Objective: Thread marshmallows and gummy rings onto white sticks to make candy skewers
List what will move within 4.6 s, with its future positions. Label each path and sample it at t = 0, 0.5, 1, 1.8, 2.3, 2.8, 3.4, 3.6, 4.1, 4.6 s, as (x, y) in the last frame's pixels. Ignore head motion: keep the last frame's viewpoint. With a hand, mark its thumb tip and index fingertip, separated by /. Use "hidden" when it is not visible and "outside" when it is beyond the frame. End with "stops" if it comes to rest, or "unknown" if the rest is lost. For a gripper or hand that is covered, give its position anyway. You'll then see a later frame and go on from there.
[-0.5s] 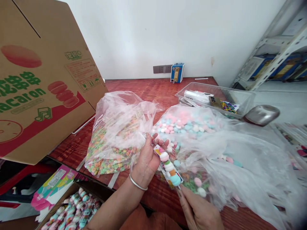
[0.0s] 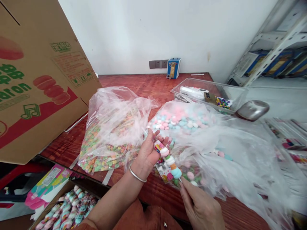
marshmallow and gummy candy skewer: (171, 163) (176, 161) (198, 143) (196, 146) (194, 161) (194, 163) (188, 156) (185, 155) (188, 154) (185, 152)
clear printed candy wrapper: (158, 146) (161, 143) (172, 151) (170, 144) (167, 140) (169, 137) (175, 134) (174, 136) stops
left hand: (151, 129)/(159, 132) (156, 129)/(164, 131) (168, 133)/(176, 136) (173, 141)/(169, 142) (171, 137)/(169, 140) (178, 137)/(175, 140) (183, 134)/(184, 133) (177, 131)/(182, 132) (178, 131)/(187, 137) (176, 129)/(183, 138)
right hand: (183, 186)/(178, 178) (190, 186)/(186, 174) (186, 164)/(185, 158) (205, 171)/(197, 164) (210, 188)/(201, 177) (212, 193)/(207, 180) (202, 185)/(196, 171) (198, 178)/(197, 168) (202, 174)/(194, 184) (196, 176)/(193, 169)

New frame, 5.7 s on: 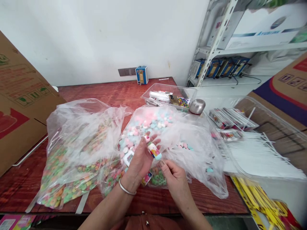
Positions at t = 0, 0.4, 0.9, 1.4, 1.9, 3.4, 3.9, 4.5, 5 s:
marshmallow and gummy candy skewer: (153, 148) (147, 145) (152, 137) (152, 145) (152, 146) (172, 173) (171, 168) (166, 162) (158, 161)
clear printed candy wrapper: (150, 146) (147, 145) (152, 137) (152, 145) (152, 146) (172, 174) (171, 169) (165, 163) (157, 162)
left hand: (147, 136)/(151, 134) (149, 136)/(151, 135) (160, 145)/(162, 143) (162, 152)/(167, 147) (162, 156)/(165, 157) (175, 186)/(167, 185) (173, 180)/(165, 184) (166, 175)/(162, 177) (157, 172)/(152, 178)
right hand: (160, 162)/(159, 172) (162, 167)/(157, 168) (163, 164)/(160, 156) (163, 159)/(162, 158) (162, 166)/(161, 166) (230, 184)/(226, 184) (227, 189)/(223, 183) (226, 190)/(219, 185) (222, 187)/(218, 184)

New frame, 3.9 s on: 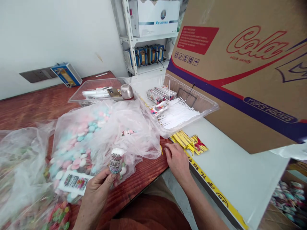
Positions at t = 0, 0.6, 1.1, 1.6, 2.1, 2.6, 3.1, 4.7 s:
marshmallow and gummy candy skewer: (116, 161) (111, 159) (100, 164) (103, 165) (117, 166) (115, 166) (119, 163) (110, 151)
clear printed candy wrapper: (116, 162) (111, 160) (100, 165) (102, 166) (118, 166) (116, 166) (119, 162) (110, 151)
gold twist tie: (162, 150) hidden hidden (155, 164) (119, 186) (106, 184) (108, 176) (105, 166)
left hand: (117, 173)/(115, 180) (111, 172)/(112, 175) (99, 176)/(99, 185) (96, 179)/(98, 183) (103, 182)/(108, 170) (98, 183)/(105, 169) (104, 176)/(113, 165) (104, 168)/(112, 167)
right hand: (168, 148)/(166, 146) (166, 150)/(163, 149) (165, 149)/(163, 149) (157, 165)/(156, 169) (109, 178)/(116, 183) (107, 183)/(117, 187) (109, 179)/(108, 186) (106, 170)/(106, 171)

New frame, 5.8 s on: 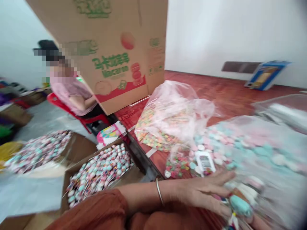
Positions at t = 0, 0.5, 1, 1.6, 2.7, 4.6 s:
marshmallow and gummy candy skewer: (247, 195) (113, 143) hidden hidden hidden hidden
clear printed candy wrapper: (247, 195) (113, 143) hidden hidden hidden hidden
stack of printed candy wrappers: (206, 164) (206, 164) (206, 164) (210, 164) (208, 157) (238, 172)
plastic bag of pastel marshmallows: (257, 157) (257, 157) (257, 157) (257, 157) (296, 208) outside
left hand: (229, 217)/(246, 212) (117, 143)/(115, 140) unknown

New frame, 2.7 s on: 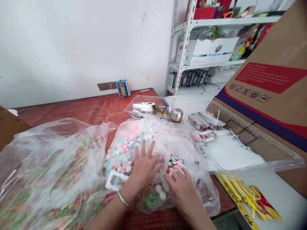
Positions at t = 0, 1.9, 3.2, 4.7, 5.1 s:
stack of printed candy wrappers: (118, 181) (131, 177) (223, 155) stops
plastic bag of pastel marshmallows: (158, 163) (163, 166) (155, 173) (158, 169) (157, 170)
left hand: (158, 164)/(159, 158) (111, 180)/(110, 174) (139, 216)/(152, 199) (90, 210)/(92, 207) (77, 212)/(76, 203)
right hand: (172, 182)/(166, 179) (147, 185)/(144, 186) (153, 149)/(152, 146) (99, 212)/(97, 214) (135, 197)/(135, 190)

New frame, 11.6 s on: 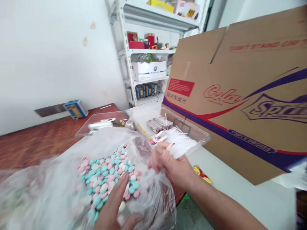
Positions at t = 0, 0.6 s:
bunch of white sticks: (166, 151) (126, 201)
left hand: (138, 213)/(130, 179) (124, 210)/(129, 212)
right hand: (156, 145)/(159, 163) (99, 207)/(108, 222)

